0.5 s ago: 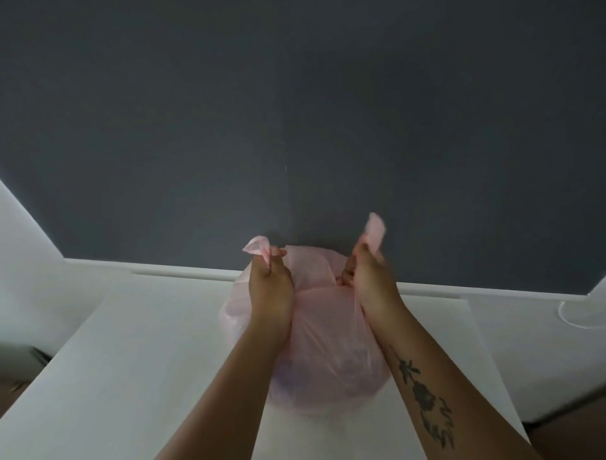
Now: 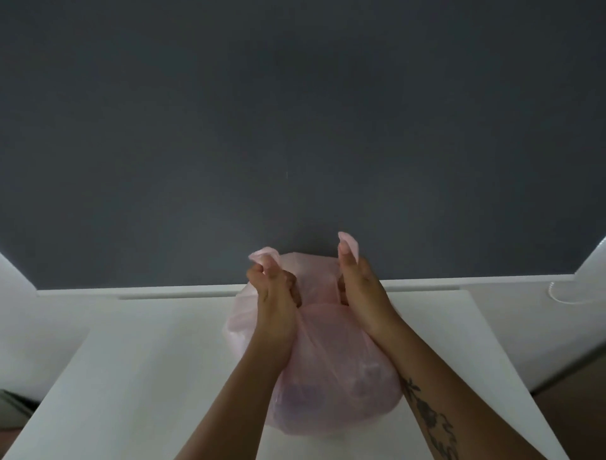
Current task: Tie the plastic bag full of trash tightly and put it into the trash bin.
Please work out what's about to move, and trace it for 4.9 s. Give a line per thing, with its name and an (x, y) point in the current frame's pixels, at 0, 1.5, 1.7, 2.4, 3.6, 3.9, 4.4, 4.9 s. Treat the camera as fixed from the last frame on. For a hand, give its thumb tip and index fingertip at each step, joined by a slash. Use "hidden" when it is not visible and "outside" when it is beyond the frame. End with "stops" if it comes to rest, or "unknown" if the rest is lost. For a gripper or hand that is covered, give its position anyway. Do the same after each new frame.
pink plastic trash bag: (322, 346) (319, 345) (320, 347) (320, 350) (324, 348) (322, 346) (327, 353) (317, 359)
left hand: (265, 252)/(283, 273) (320, 272)/(321, 267) (321, 263)/(329, 261) (290, 246)/(300, 257) (301, 236)/(298, 258) (299, 244)/(300, 258) (304, 238)/(302, 257) (303, 256)/(302, 273)
right hand: (341, 241)/(335, 237) (338, 249)/(336, 257) (320, 258)/(330, 262) (337, 246)/(332, 257) (332, 252)/(313, 260) (336, 239)/(317, 255) (322, 285)/(316, 287) (303, 296)/(298, 288)

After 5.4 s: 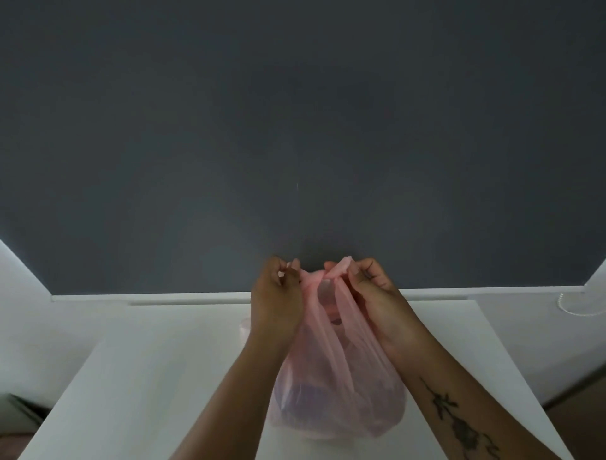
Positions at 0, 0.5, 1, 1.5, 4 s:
pink plastic trash bag: (333, 360) (321, 335) (326, 353) (330, 360) outside
left hand: (289, 259)/(291, 278) (243, 273)/(245, 292) (262, 316)/(248, 308) (266, 340)/(235, 315) outside
right hand: (346, 263)/(340, 273) (377, 257)/(372, 268) (377, 295)/(367, 288) (392, 312)/(405, 297) outside

